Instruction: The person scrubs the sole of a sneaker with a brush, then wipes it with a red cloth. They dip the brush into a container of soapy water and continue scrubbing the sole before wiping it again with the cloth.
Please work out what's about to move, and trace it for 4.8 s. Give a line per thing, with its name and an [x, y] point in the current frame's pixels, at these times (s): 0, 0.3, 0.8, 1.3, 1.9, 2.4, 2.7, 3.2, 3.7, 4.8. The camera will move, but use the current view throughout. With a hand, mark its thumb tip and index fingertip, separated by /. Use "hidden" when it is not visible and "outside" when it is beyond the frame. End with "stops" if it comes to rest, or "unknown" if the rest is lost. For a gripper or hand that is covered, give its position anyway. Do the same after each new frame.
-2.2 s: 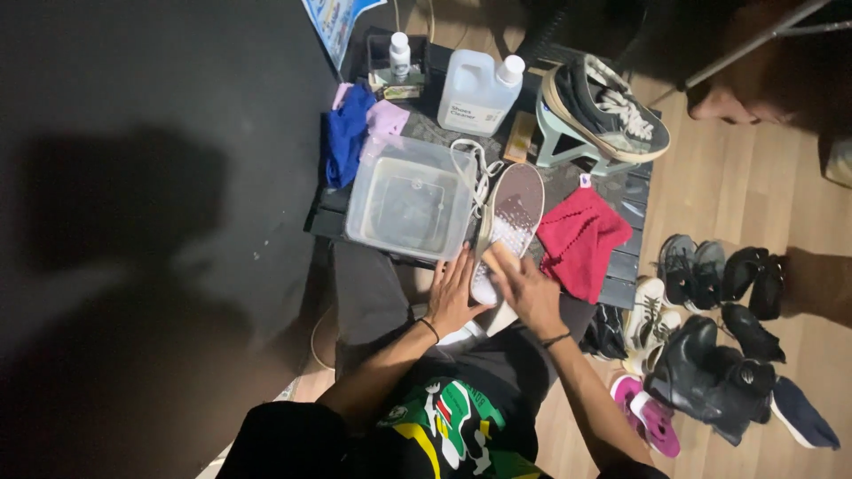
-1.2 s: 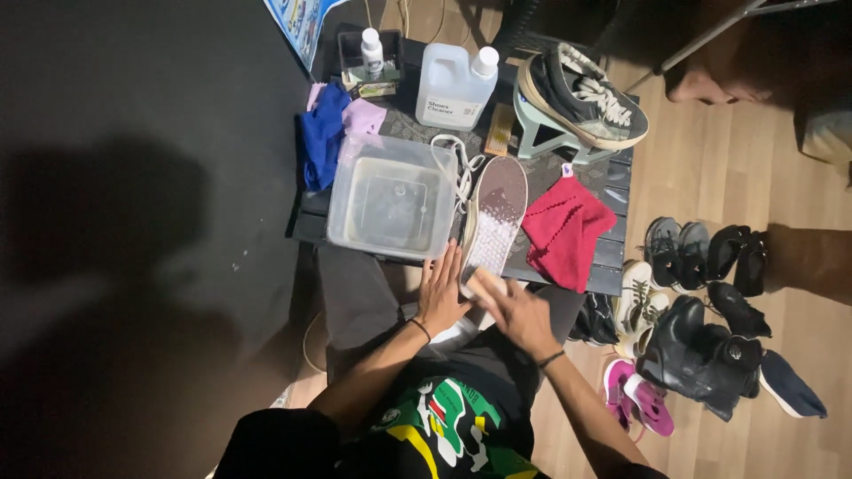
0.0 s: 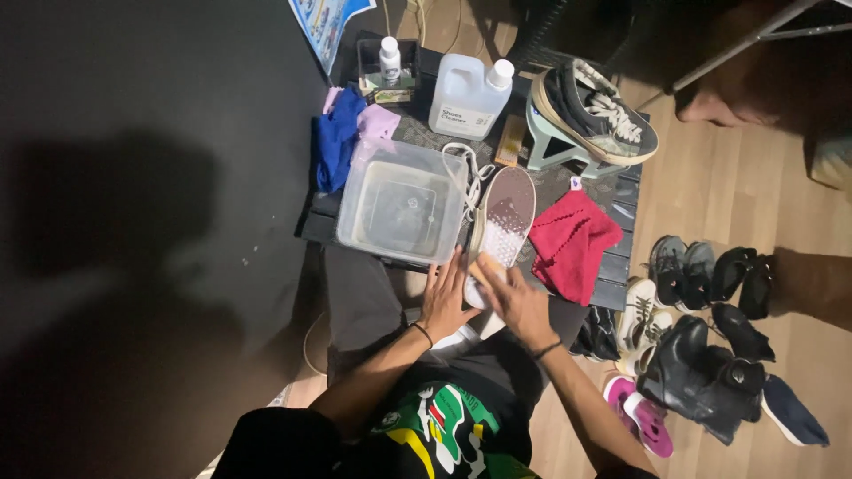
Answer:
wooden scrub brush with white bristles: [485, 274] [494, 288] [500, 298] [515, 257] [546, 266] [565, 202] stops
red cloth: [574, 241] [574, 241] [574, 241] [574, 241] [574, 241] [574, 241] [575, 241] [600, 251] [571, 226] [479, 260]
right hand: [483, 288]/[477, 262] [493, 307]/[487, 290] [489, 318]/[486, 291] [508, 270]/[512, 243] [541, 281]/[558, 256] [563, 200]/[563, 205] [575, 237]/[595, 226] [606, 258]/[622, 252] [579, 229]/[587, 216] [489, 301]/[478, 276]

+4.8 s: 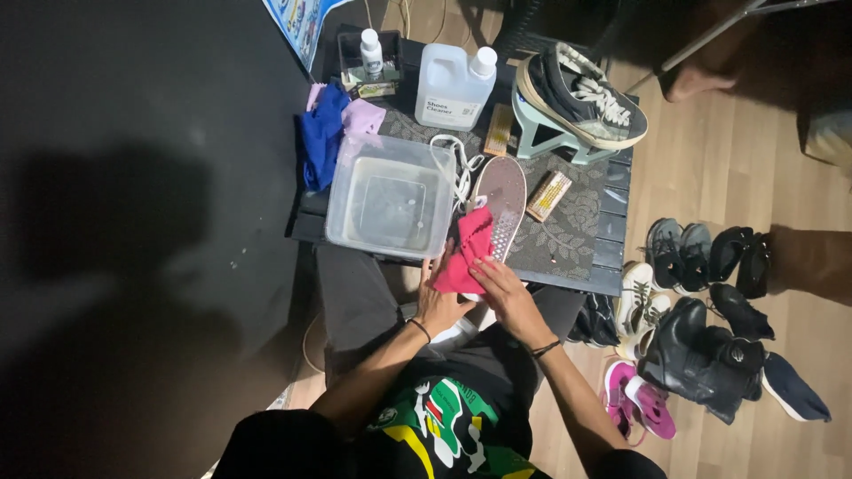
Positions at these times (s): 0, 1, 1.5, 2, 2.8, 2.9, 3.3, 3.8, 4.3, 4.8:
red cloth: [466, 253] [536, 221] [528, 214] [536, 228] [470, 239] [469, 231] [475, 227] [460, 276] [508, 270] [466, 282]
right hand: [483, 293]/[470, 269] [551, 233]/[555, 205] [539, 237]/[551, 205] [532, 245]/[534, 229] [489, 255]/[475, 242] [494, 243]/[479, 231] [497, 237]/[481, 228] [482, 298]/[464, 282] [500, 287]/[499, 291] [475, 306]/[461, 297]

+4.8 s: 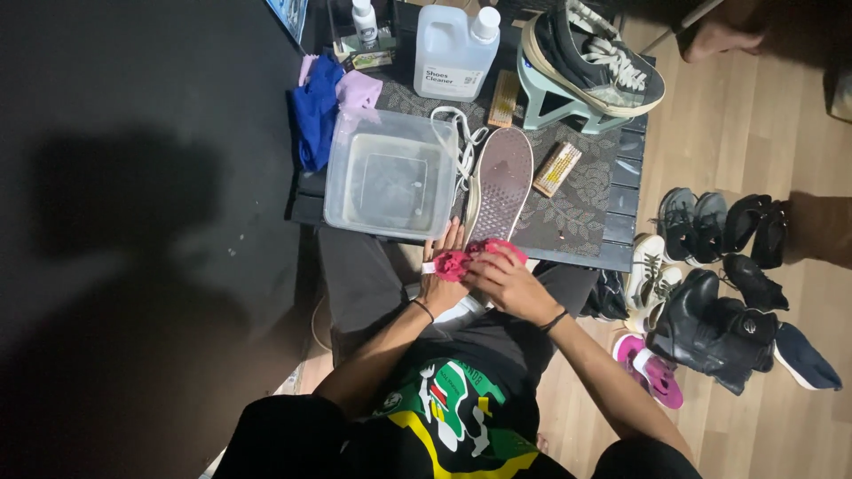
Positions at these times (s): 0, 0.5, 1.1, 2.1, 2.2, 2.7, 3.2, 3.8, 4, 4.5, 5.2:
wooden scrub brush with white bristles: [556, 168] [556, 168] [556, 168] [563, 171] [563, 169] [553, 164] [509, 177] [385, 200] [383, 193] [371, 167] [376, 149]
red cloth: [469, 261] [496, 180] [454, 273] [600, 216] stops
left hand: [486, 267]/[465, 226] [489, 279]/[467, 227] [477, 264]/[465, 227] [485, 281]/[468, 227] [484, 280]/[467, 228] [486, 278]/[465, 224] [484, 283]/[466, 225] [488, 286]/[467, 250] [485, 280]/[464, 258] [483, 277]/[464, 231] [484, 281]/[466, 223]
right hand: [478, 284]/[464, 275] [517, 196]/[501, 181] [478, 298]/[466, 291] [538, 187]/[570, 180] [542, 179]/[575, 173] [539, 183]/[581, 170] [518, 166]/[561, 142] [392, 211]/[386, 190] [403, 201]/[394, 187] [383, 181]/[392, 123] [386, 163]/[409, 110]

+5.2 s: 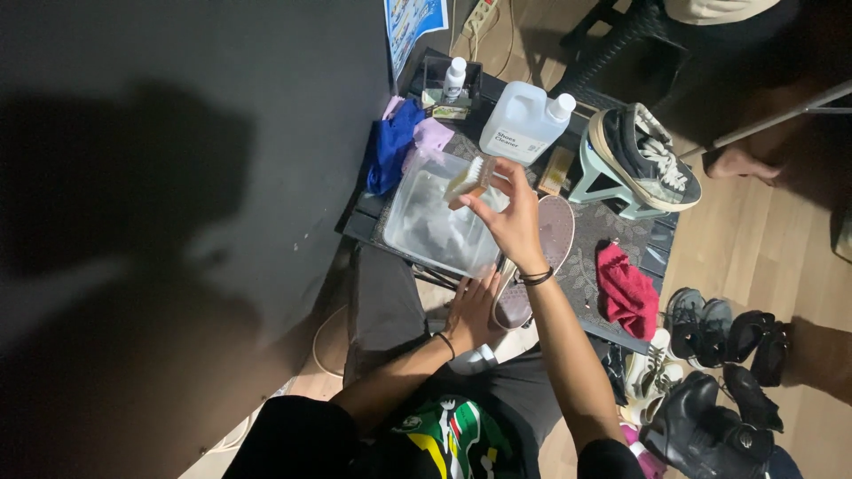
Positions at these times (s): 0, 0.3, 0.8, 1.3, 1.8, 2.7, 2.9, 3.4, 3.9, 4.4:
wooden scrub brush with white bristles: [469, 182] [469, 182] [470, 182] [470, 182] [469, 182] [478, 198] [482, 201] [569, 220] [518, 256] [552, 212]
right hand: [460, 199]/[491, 159] [463, 197]/[494, 159] [464, 195]/[495, 157] [461, 196]/[494, 156] [461, 197]/[493, 159] [466, 198]/[496, 173] [470, 200]/[499, 177] [590, 208]/[582, 199] [520, 269]/[518, 244] [548, 223]/[544, 202]

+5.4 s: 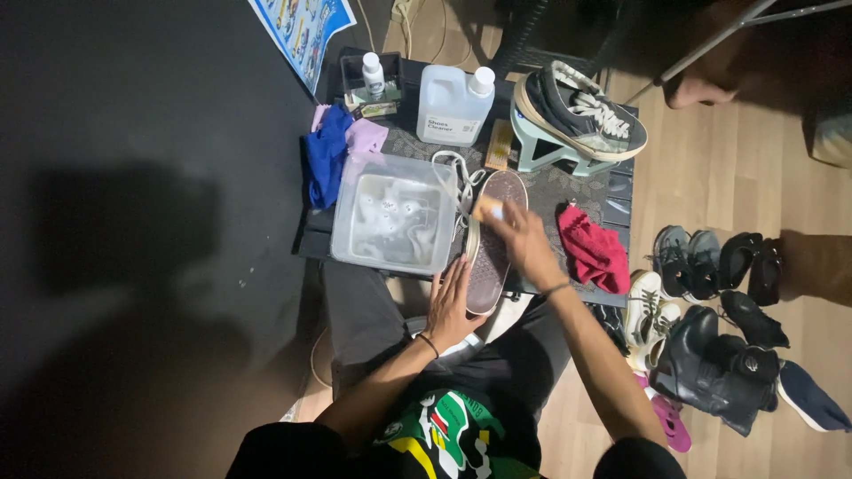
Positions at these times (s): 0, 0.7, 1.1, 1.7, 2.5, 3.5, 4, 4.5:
wooden scrub brush with white bristles: [490, 212] [496, 180] [489, 237] [494, 219] [492, 215] [482, 240] [511, 179] [511, 213]
right hand: [503, 227]/[480, 211] [505, 191]/[486, 173] [503, 250]/[478, 232] [504, 230]/[483, 218] [505, 227]/[481, 214] [484, 256]/[471, 239] [514, 193]/[503, 175] [511, 225]/[501, 210]

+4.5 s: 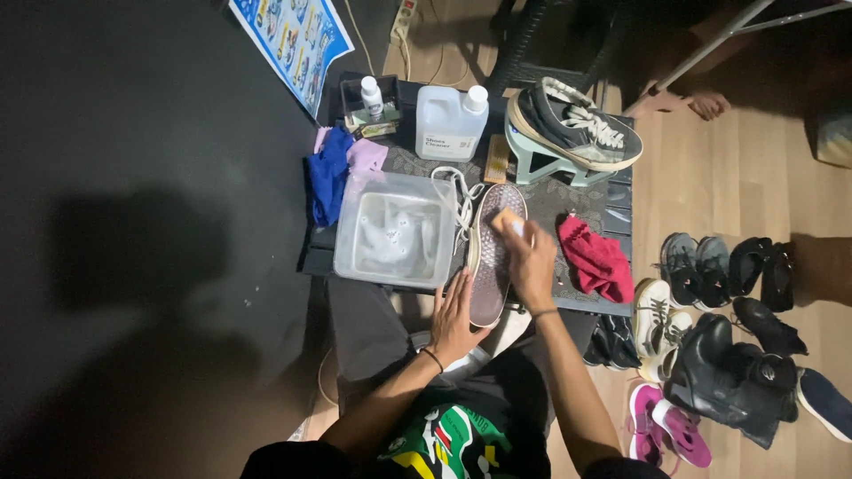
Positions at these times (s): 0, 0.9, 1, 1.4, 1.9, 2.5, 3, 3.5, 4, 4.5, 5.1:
wooden scrub brush with white bristles: [510, 225] [505, 208] [508, 196] [483, 254] [498, 189] [489, 219] [479, 243] [500, 195] [478, 259] [492, 192] [488, 239]
right hand: [510, 237]/[501, 222] [512, 218]/[502, 205] [509, 205]/[501, 191] [488, 270]/[475, 254] [501, 198]/[488, 182] [498, 231]/[478, 216] [487, 258]/[470, 243] [505, 204]/[489, 189] [484, 275]/[467, 258] [501, 205]/[484, 188] [500, 252]/[479, 236]

